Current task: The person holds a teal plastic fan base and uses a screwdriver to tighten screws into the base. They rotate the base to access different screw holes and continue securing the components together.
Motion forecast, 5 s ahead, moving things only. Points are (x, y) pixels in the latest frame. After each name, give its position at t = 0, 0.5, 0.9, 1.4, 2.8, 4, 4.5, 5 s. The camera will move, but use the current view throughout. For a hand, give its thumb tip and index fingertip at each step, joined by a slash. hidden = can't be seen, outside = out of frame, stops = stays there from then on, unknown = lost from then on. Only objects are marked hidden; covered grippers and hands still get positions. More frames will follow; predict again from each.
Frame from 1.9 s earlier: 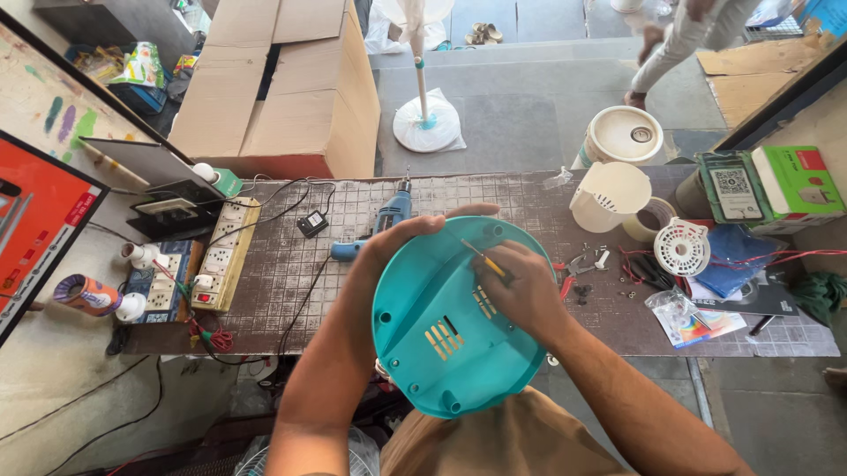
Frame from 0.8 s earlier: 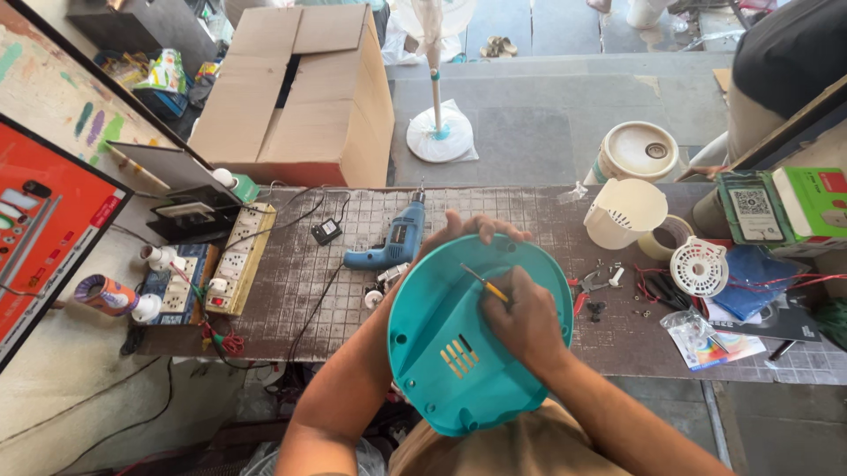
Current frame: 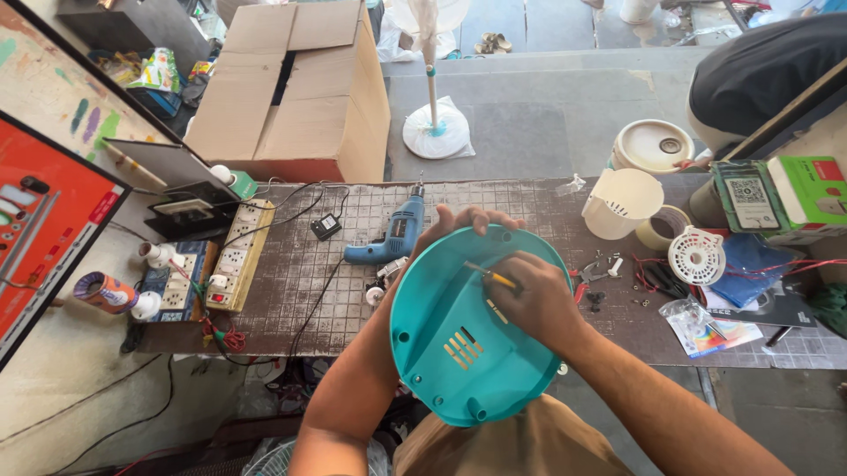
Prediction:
teal plastic fan base: (479, 325) (480, 324) (483, 325) (483, 328) (480, 319) (494, 328) stops
yellow and green screwdriver: (504, 282) (507, 288) (510, 289) (511, 277) (570, 265) (557, 264) stops
left hand: (440, 205)/(480, 234) (438, 205)/(479, 232) (443, 208)/(486, 234) (435, 212)/(479, 236) (446, 200)/(486, 233) (471, 203)/(526, 238) stops
right hand: (490, 284)/(490, 274) (482, 283)/(487, 274) (489, 282)/(496, 279) (487, 282)/(497, 280) (583, 299)/(568, 256) (618, 277)/(558, 264) (617, 284)/(562, 268) (615, 285)/(566, 273)

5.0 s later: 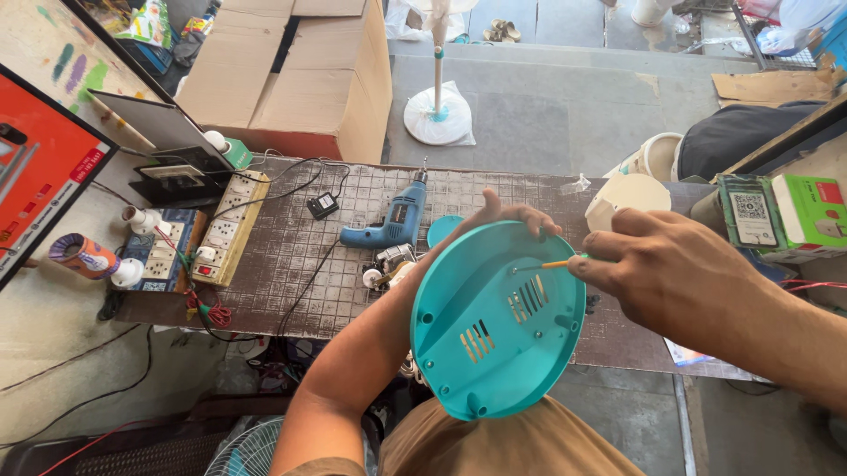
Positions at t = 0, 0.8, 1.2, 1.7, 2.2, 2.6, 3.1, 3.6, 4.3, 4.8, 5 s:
teal plastic fan base: (496, 320) (482, 312) (479, 311) (482, 314) (484, 314) (487, 316) (487, 318) (492, 321) (488, 313) (471, 315) (472, 318)
yellow and green screwdriver: (565, 263) (592, 249) (512, 239) (514, 238) (512, 238) (514, 243) (515, 252) (525, 243) (535, 233) (584, 290) (557, 294)
left hand: (484, 190)/(532, 231) (467, 186)/(514, 222) (464, 182)/(510, 221) (466, 186)/(517, 225) (466, 189)/(517, 227) (465, 190)/(520, 228) (459, 194)/(516, 231) (466, 199)/(534, 217) (460, 190)/(522, 199) (463, 273)/(484, 264) (470, 275)/(485, 266)
right hand: (623, 283)/(573, 267) (609, 280)/(599, 262) (506, 275)/(504, 265) (501, 276)/(502, 263) (502, 274)/(502, 264) (502, 280)/(505, 268) (496, 275)/(506, 276) (502, 273)/(506, 275) (531, 269)/(515, 258) (605, 320)/(604, 292) (584, 324)/(569, 295)

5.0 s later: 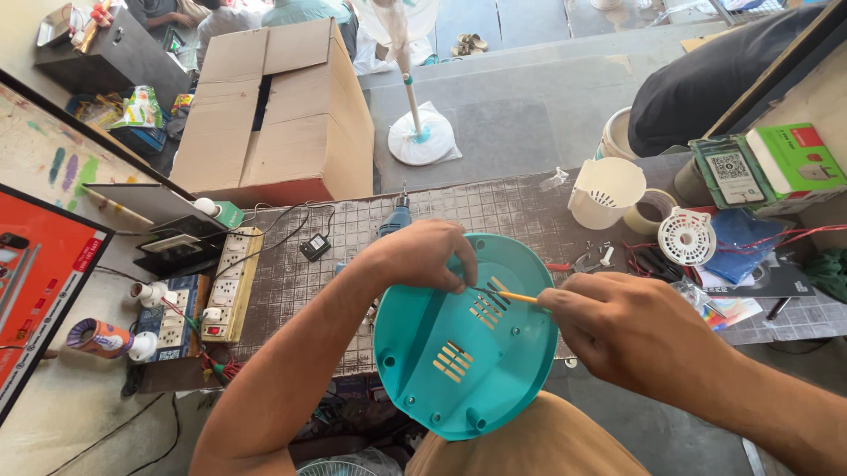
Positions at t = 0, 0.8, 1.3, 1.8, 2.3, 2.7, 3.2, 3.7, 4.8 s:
teal plastic fan base: (466, 336) (468, 337) (473, 336) (474, 332) (485, 334) (492, 335) (491, 332) stops
yellow and green screwdriver: (533, 300) (515, 294) (510, 290) (523, 284) (534, 285) (542, 286) (539, 283) (544, 280) (551, 276)
left hand: (456, 294)/(470, 282) (458, 290)/(477, 282) (462, 288)/(482, 281) (454, 212)/(496, 225) (479, 214)/(513, 234) (507, 248)/(519, 246) (485, 219)/(511, 239) (484, 231)/(511, 231) (484, 223)/(517, 232)
right hand: (564, 325)/(544, 299) (548, 324)/(520, 292) (544, 319)/(517, 292) (555, 310)/(534, 284) (579, 311)/(547, 280) (547, 299)/(561, 284) (569, 307)/(577, 302) (577, 309)/(565, 283) (572, 290)/(561, 269)

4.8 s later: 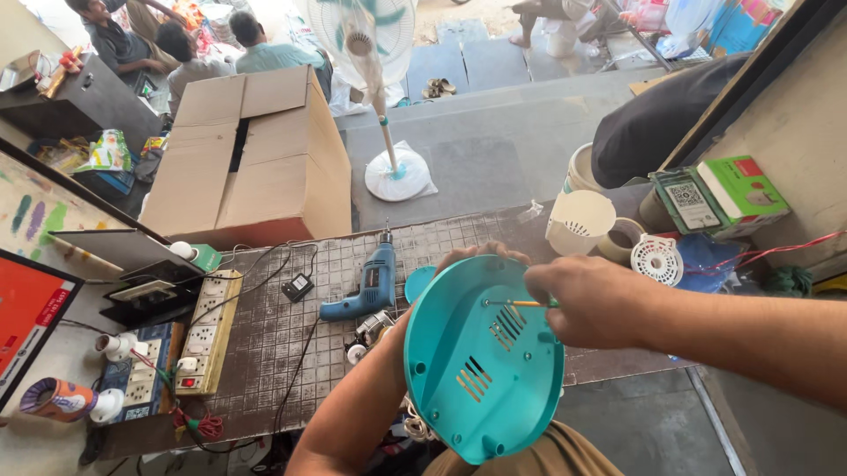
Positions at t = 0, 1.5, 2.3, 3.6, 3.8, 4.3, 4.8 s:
yellow and green screwdriver: (535, 304) (518, 300) (524, 306) (513, 301) (516, 301) (517, 300) (514, 288)
left hand: (468, 255)/(500, 263) (456, 251)/(488, 256) (462, 269)/(485, 263) (479, 295)/(487, 284) (452, 260)/(481, 264) (463, 255)/(481, 268) (449, 248)/(481, 252)
right hand: (556, 317)/(544, 297) (544, 312)/(527, 301) (534, 306)/(533, 308) (529, 312)/(531, 312) (530, 301)/(532, 301) (559, 313)/(546, 295) (559, 304)/(535, 283)

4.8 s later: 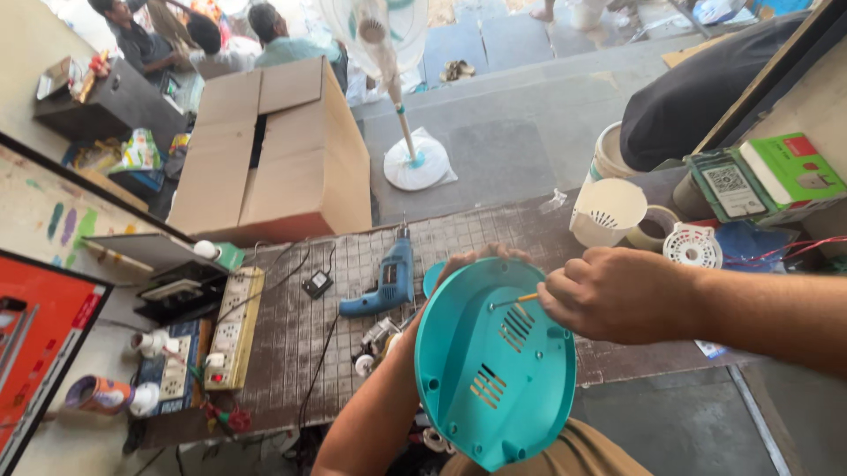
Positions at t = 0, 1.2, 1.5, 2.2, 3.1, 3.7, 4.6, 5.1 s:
teal plastic fan base: (495, 364) (491, 375) (493, 371) (484, 372) (476, 366) (483, 365) (496, 356) (491, 355)
yellow and green screwdriver: (536, 296) (531, 313) (535, 316) (526, 313) (516, 307) (518, 301) (539, 304) (532, 297)
left hand: (465, 257)/(499, 260) (473, 279)/(496, 276) (477, 301)/(496, 275) (479, 299)/(495, 278) (455, 285)/(476, 277) (453, 261)/(486, 268) (492, 299)/(498, 282) (459, 253)/(495, 261)
right hand: (584, 312)/(558, 290) (569, 328)/(552, 305) (549, 325)/(549, 316) (530, 321)/(535, 320) (556, 331)/(526, 307) (554, 318)/(523, 296) (546, 308)/(540, 291) (579, 312)/(545, 285)

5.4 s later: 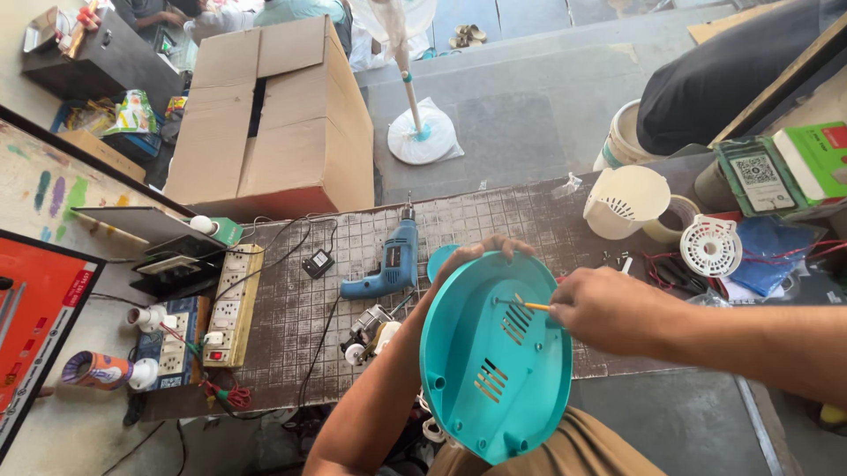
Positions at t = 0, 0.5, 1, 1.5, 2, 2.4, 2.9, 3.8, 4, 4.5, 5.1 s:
teal plastic fan base: (496, 357) (493, 361) (496, 363) (495, 367) (493, 365) (491, 368) (494, 375) (492, 365) stops
yellow and green screwdriver: (545, 307) (537, 301) (543, 312) (535, 302) (548, 307) (530, 311) (530, 321) (530, 309) (546, 320) (536, 306) (555, 313)
left hand: (475, 251)/(504, 260) (458, 251)/(496, 257) (466, 257)/(501, 263) (457, 259)/(494, 266) (458, 259)/(496, 265) (452, 260)/(488, 265) (463, 263)/(499, 273) (453, 258)/(493, 263) (462, 262)/(499, 268) (456, 257)/(495, 261) (452, 259)/(498, 267)
right hand: (550, 321)/(550, 321) (583, 324)/(545, 296) (553, 323)/(541, 313) (592, 325)/(550, 295) (564, 308)/(561, 291) (582, 334)/(533, 302) (558, 344)/(518, 317) (577, 339)/(545, 305) (557, 329)/(547, 326) (591, 327)/(546, 292) (573, 319)/(560, 323)

